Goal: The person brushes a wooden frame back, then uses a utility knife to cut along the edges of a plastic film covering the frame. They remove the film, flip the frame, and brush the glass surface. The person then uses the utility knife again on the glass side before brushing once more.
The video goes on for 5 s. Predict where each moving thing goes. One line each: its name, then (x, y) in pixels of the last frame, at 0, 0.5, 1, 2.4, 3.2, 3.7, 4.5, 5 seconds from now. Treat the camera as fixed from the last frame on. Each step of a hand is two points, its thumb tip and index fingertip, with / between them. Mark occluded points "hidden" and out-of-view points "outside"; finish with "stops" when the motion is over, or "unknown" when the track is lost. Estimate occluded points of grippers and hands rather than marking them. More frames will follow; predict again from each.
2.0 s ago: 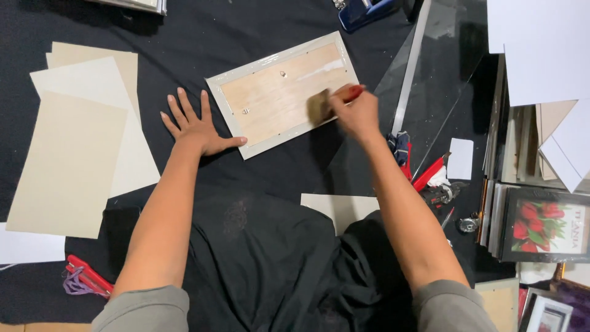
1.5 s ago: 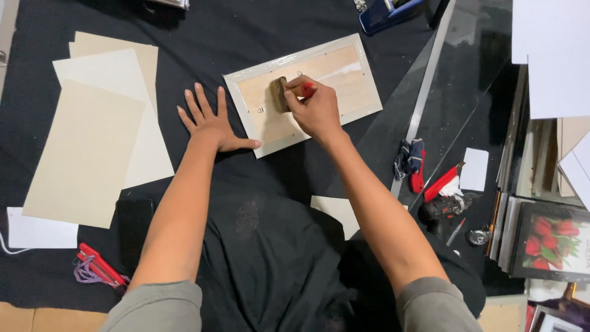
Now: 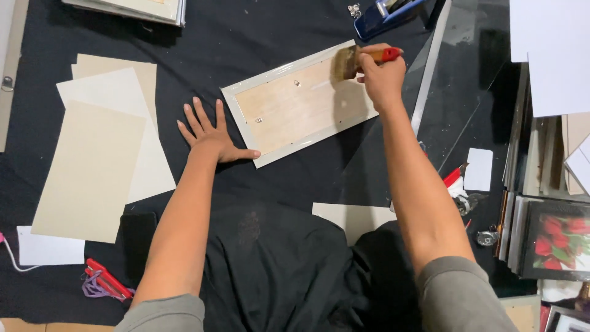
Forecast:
white picture frame: (301, 102) (301, 102) (301, 102) (301, 102) (301, 102) (304, 98) (313, 104) (411, 174)
wooden backing board: (301, 102) (301, 102) (301, 102) (301, 102) (301, 102) (306, 98) (316, 107) (410, 177)
red-tipped paintbrush: (362, 60) (365, 72) (349, 92) (321, 122) (477, 227) (486, 236) (463, 211) (490, 242)
left hand: (260, 160)/(216, 101) (260, 160)/(216, 100) (259, 158)/(218, 99) (259, 157)/(219, 101) (276, 136)/(225, 91) (308, 111)/(274, 64) (314, 96)/(273, 87) (426, 172)/(400, 142)
right hand: (363, 55)/(360, 53) (369, 67)/(363, 70) (347, 94)/(345, 92) (319, 117)/(322, 114) (477, 203)/(474, 212) (479, 220)/(488, 228) (463, 194)/(462, 193) (471, 232)/(498, 246)

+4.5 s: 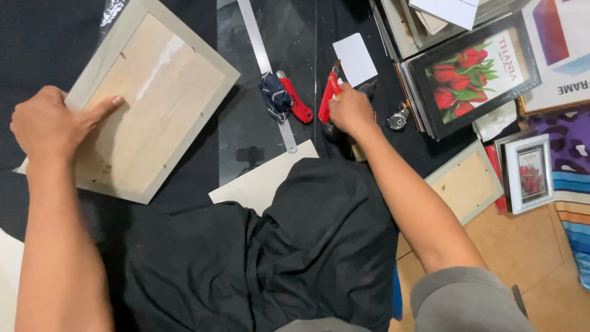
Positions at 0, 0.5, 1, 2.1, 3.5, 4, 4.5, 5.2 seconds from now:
white picture frame: (136, 103) (274, 113) (300, 113) (231, 133) (168, 123) (168, 125) (142, 138) (91, 139)
wooden backing board: (143, 103) (275, 116) (304, 116) (233, 137) (171, 124) (170, 124) (142, 138) (91, 139)
red-tipped paintbrush: (347, 115) (400, 125) (399, 129) (274, 105) (241, 98) (258, 151) (251, 165) (226, 159)
left hand: (119, 97)/(56, 118) (266, 107)/(228, 91) (304, 110)/(268, 92) (234, 114)/(192, 113) (159, 108)/(121, 109) (158, 120)/(122, 91) (109, 161)/(64, 176) (53, 165)/(20, 185)
right hand: (335, 100)/(338, 98) (379, 127)/(409, 124) (386, 125)/(408, 125) (261, 94)/(266, 109) (248, 91)/(249, 96) (254, 125)/(264, 110) (241, 142)/(238, 117) (207, 138)/(199, 104)

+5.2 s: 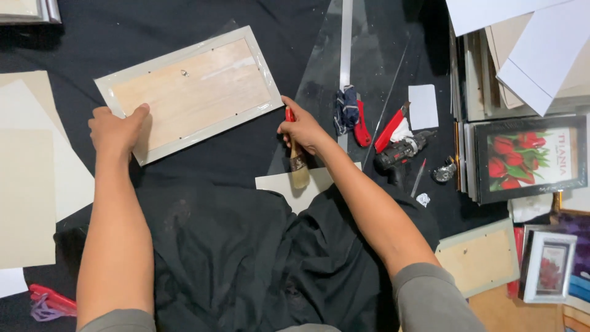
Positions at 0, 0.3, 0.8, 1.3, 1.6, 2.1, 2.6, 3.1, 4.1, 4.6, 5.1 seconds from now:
white picture frame: (191, 94) (193, 94) (193, 94) (185, 97) (177, 98) (173, 97) (183, 95) (190, 92) (191, 99) (196, 99) (192, 96)
wooden backing board: (191, 94) (193, 94) (193, 94) (186, 96) (178, 98) (174, 97) (182, 95) (192, 91) (190, 99) (196, 99) (191, 95)
red-tipped paintbrush: (296, 152) (307, 151) (307, 158) stops
red utility knife: (361, 123) (361, 123) (363, 109) (381, 99) (265, 108) (182, 130) (270, 119) (275, 91) (261, 74) (259, 74) (279, 98)
left hand: (144, 104)/(106, 112) (155, 117)/(110, 108) (140, 122)/(116, 108) (160, 123)/(116, 108) (148, 117)/(99, 102) (121, 94)/(88, 80) (163, 103)/(134, 92) (139, 88)/(112, 81) (110, 95)/(102, 91) (124, 91)/(113, 94) (190, 94)/(169, 75)
right hand: (282, 128)/(283, 97) (294, 116)/(307, 102) (356, 122)/(372, 116) (369, 104)/(389, 95) (265, 109)/(270, 99) (194, 134)/(188, 125) (269, 129)/(271, 114) (272, 104)/(270, 96) (269, 88)/(271, 89) (264, 88)/(262, 87) (287, 103)/(287, 96)

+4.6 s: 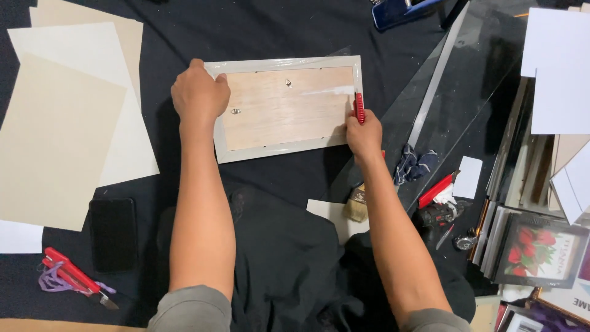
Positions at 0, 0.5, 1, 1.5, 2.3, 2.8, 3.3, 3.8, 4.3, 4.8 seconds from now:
red utility knife: (359, 108) (373, 139) (382, 141) (374, 138) (371, 143) (373, 145) (375, 141) (372, 140) stops
left hand: (219, 75)/(203, 73) (288, 104)/(272, 77) (331, 136)/(332, 102) (331, 139)/(332, 105) (348, 135)/(341, 109) (341, 141)/(344, 100) (340, 141)/(340, 97) (340, 141)/(343, 97) (342, 141)/(340, 99) (342, 138)/(339, 105)
right hand: (353, 120)/(349, 117) (378, 146)/(376, 137) (378, 141)/(380, 143) (371, 138)/(372, 137) (371, 143)/(369, 141) (372, 141)/(364, 145) (372, 135)/(371, 151) (367, 141)/(371, 137) (366, 139)/(367, 134) (368, 139)/(367, 131)

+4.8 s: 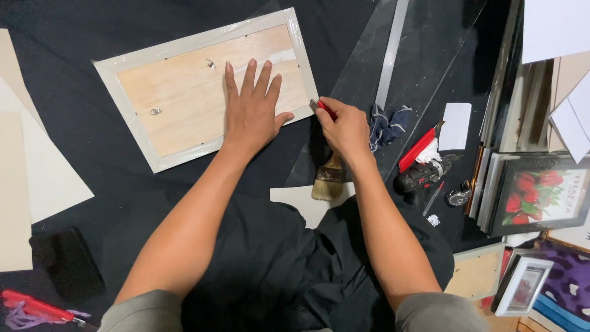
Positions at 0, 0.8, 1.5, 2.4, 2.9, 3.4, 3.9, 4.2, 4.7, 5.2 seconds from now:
white picture frame: (208, 89) (208, 89) (208, 89) (199, 93) (193, 88) (196, 101) stops
wooden backing board: (208, 89) (208, 89) (208, 89) (201, 93) (195, 88) (194, 89) (194, 89) (194, 89) (196, 93) (202, 93)
red utility knife: (324, 109) (319, 110) (320, 112) (315, 129) (311, 113) (314, 111) (312, 113) (306, 134) (295, 170) (295, 170)
left hand: (292, 114)/(279, 75) (292, 118)/(277, 69) (294, 120)/(280, 64) (288, 116)/(248, 42) (297, 101)/(288, 73) (297, 100)/(287, 72) (300, 100)/(288, 79) (295, 104)/(293, 79) (285, 112)/(256, 41) (155, 153)/(90, 98)
right hand: (320, 109)/(321, 99) (319, 108)/(315, 100) (317, 111)/(315, 109) (311, 113)/(309, 111) (309, 109)/(309, 101) (308, 109)/(308, 99) (310, 107)/(310, 100) (304, 88)/(308, 88) (274, 91)/(294, 98) (268, 100)/(294, 100)

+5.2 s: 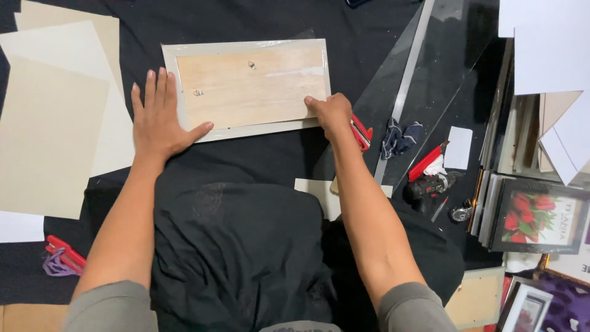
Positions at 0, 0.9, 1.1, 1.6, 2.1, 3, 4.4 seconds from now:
wooden backing board: (252, 89) (263, 2) outside (258, 3) stops
clear plastic film: hidden (253, 87) (253, 87) (253, 87) (259, 95) (166, 158) (166, 158)
beige cardboard sheet: hidden (256, 93) (256, 93) (256, 93) (256, 93) (256, 93) (279, 31)
left hand: (213, 125)/(171, 75) (195, 109)/(170, 78) (200, 110)/(170, 76) (207, 116)/(181, 86) (207, 116)/(182, 86) (195, 113)/(166, 75) (196, 114)/(166, 78)
right hand: (306, 99)/(325, 103) (326, 9)/(323, 9) outside/(316, 2) (331, 70)/(336, 78) (298, 105)/(310, 97) (276, 116)/(323, 104) (365, 50)/(380, 48)

